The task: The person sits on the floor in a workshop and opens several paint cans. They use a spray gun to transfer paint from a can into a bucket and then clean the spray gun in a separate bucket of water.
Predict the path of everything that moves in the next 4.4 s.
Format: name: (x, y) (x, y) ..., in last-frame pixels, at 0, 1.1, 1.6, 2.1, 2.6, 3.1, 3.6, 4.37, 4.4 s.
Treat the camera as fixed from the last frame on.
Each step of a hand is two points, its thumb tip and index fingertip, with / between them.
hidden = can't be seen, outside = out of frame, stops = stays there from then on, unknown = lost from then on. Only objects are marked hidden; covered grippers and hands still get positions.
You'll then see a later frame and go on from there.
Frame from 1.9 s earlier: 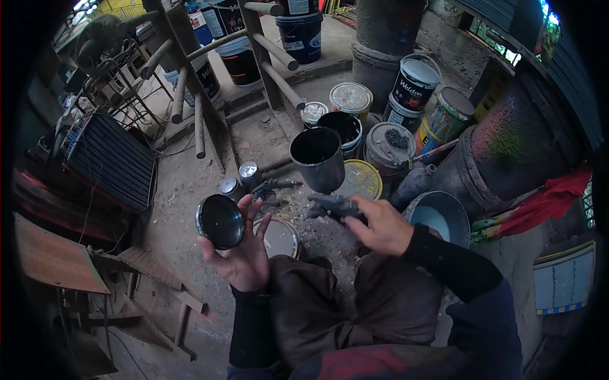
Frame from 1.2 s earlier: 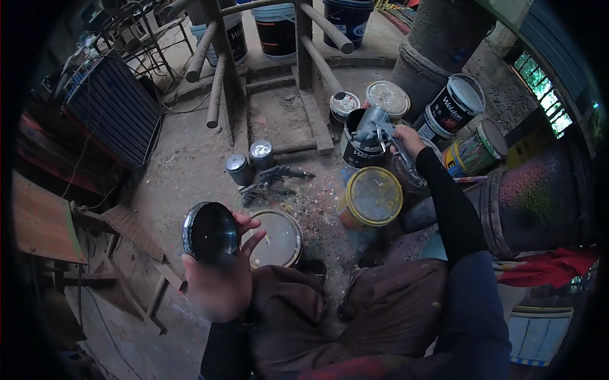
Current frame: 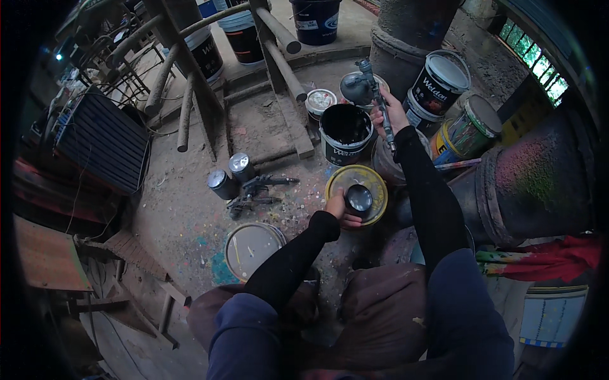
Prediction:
grey spray gun with paint cup: (368, 91) (359, 120) (369, 117) (374, 120) (372, 120) (370, 129) stops
left hand: (341, 186)/(350, 200) (343, 334)/(346, 301) (340, 340)/(344, 308) (343, 340)/(345, 308) (335, 335)/(349, 307) (344, 341)/(347, 310) stops
right hand: (382, 86)/(375, 102) (375, 120)/(370, 130) (383, 128)/(376, 137) (387, 132)/(379, 140) (385, 134)/(376, 142) (384, 139)/(375, 147) (384, 137)/(373, 145) (378, 131)/(373, 143) (377, 131)/(374, 143)

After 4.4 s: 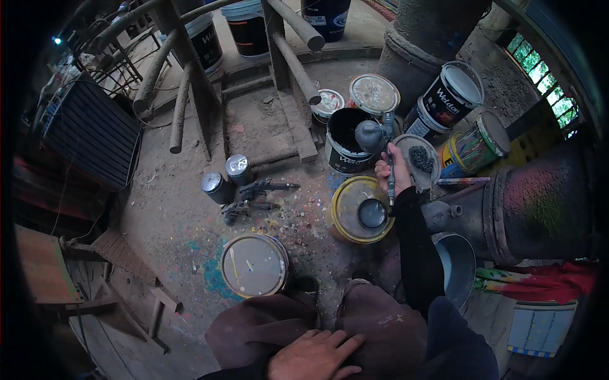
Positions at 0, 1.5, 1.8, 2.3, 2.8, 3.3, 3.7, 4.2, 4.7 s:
grey spray gun with paint cup: (379, 137) (377, 136) (375, 136) (386, 116) (382, 132) (385, 132) (384, 139) (365, 151) (349, 200)
right hand: (391, 142)/(385, 154) (390, 147)/(385, 154) (389, 145)/(383, 153) (403, 132)/(393, 140) (397, 141)/(387, 149) (400, 144)/(391, 156) (399, 143)/(392, 157) (364, 178)/(376, 158) (350, 235)/(352, 217)

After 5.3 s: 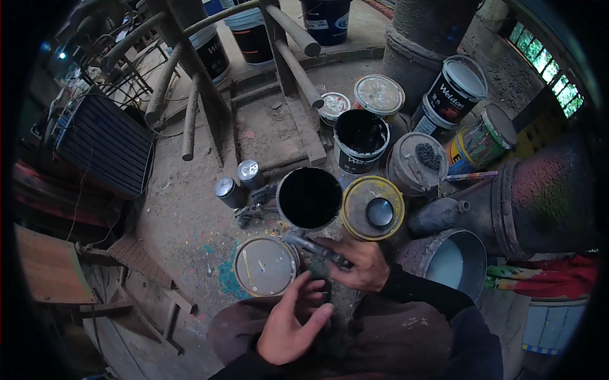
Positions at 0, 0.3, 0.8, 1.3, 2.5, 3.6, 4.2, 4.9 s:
grey spray gun with paint cup: (309, 217) (253, 253) (229, 248) (225, 240) (230, 246) (238, 257) (217, 259) (325, 244)
white paint-stained bucket lid: (379, 94) (379, 94) (380, 94) (375, 101) (362, 129) stops
left hand: (329, 310)/(310, 276) (252, 279)/(269, 265) (225, 277)/(239, 263) (221, 271)/(238, 261) (226, 278)/(243, 270) (234, 291)/(253, 280) (216, 294)/(238, 284) (318, 280)/(336, 275)
right hand: (333, 268)/(321, 239) (299, 301)/(277, 277) (379, 119)/(378, 115) (376, 122)/(376, 120) (364, 152)/(361, 149) (410, 186)/(411, 188) (407, 224)/(409, 226) (496, 322)/(496, 316)

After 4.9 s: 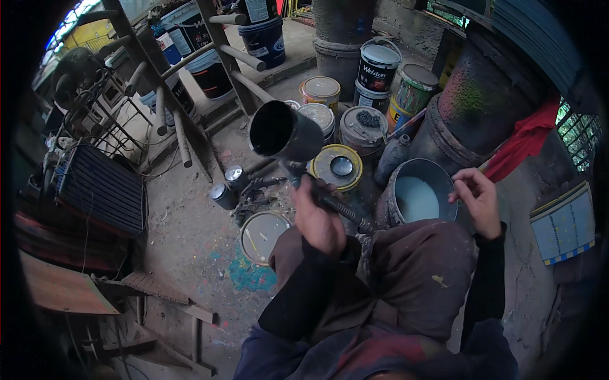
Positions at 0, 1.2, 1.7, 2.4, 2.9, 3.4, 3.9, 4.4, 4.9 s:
grey spray gun with paint cup: (297, 155) (317, 140) (273, 156) (268, 163) (265, 152) (276, 137) (276, 140) (262, 151) (267, 149)
left hand: (300, 180)/(312, 179) (308, 172)/(324, 170) (263, 187)/(285, 179) (260, 198)/(282, 183) (267, 172)/(285, 176) (277, 149)/(292, 150) (274, 150)/(289, 150) (259, 163)/(279, 159) (263, 160)/(285, 157)
right hand: (455, 182)/(453, 180) (353, 206)/(351, 204) (350, 198)/(351, 197) (352, 152)/(354, 148) (327, 139)/(326, 141) (333, 127)/(333, 134) (311, 98)/(313, 94) (309, 95)/(313, 90) (313, 97)/(316, 90)

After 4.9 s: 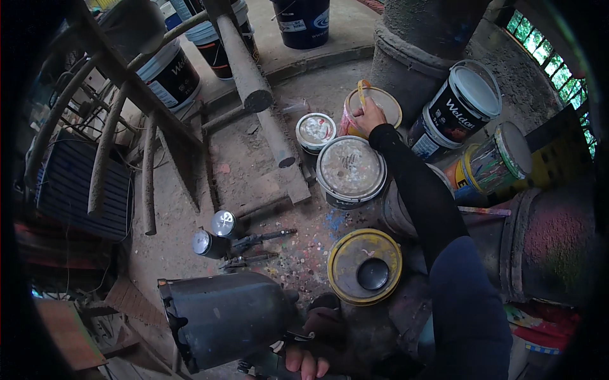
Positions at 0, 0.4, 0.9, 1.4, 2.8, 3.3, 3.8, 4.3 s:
grey spray gun with paint cup: (249, 328) (255, 323) (255, 323) (245, 331) outside outside (183, 369) (184, 359)
yellow-orange enamel paint can with handle: (370, 113) (372, 112) (370, 112) (364, 110) (356, 296) (218, 277) (216, 168) (237, 162)
left hand: outside/(278, 354) (245, 376)/(283, 354) (243, 375)/(277, 366) outside/(271, 360) outside outside outside outside/(211, 374)
right hand: (354, 117)/(361, 107) (353, 122)/(358, 112) (352, 116)/(357, 113) (376, 77)/(376, 80) unknown

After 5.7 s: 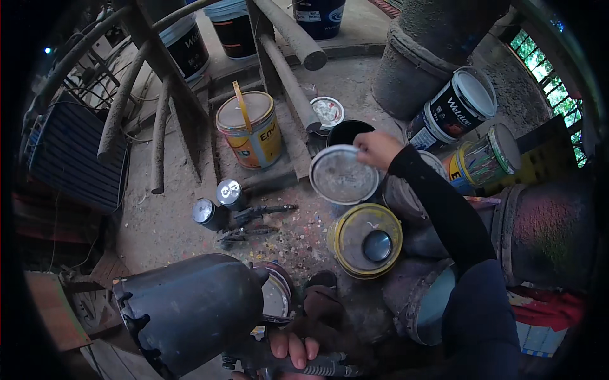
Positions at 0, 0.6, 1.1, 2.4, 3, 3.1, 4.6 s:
grey spray gun with paint cup: (217, 321) (221, 318) (215, 317) (231, 313) (241, 304) (235, 304) (233, 313)
white paint-stained bucket lid: (344, 175) (357, 150) (355, 148) (359, 145) (363, 144) (371, 134) (393, 105)
black and white Weldon paint bucket: (348, 136) (348, 136) (348, 136) (348, 136) (371, 155) (375, 146) (387, 115)
left hand: outside/(254, 341) outside/(259, 338) outside/(257, 342) (244, 378)/(267, 338) (247, 371)/(271, 327) (246, 371)/(269, 326) (236, 371)/(266, 334)
right hand: (358, 157)/(359, 148) (381, 135)/(382, 134) (383, 133)/(382, 134) (333, 169)/(330, 150) (360, 126)/(365, 120) (368, 111)/(374, 109) (373, 154)/(377, 150)

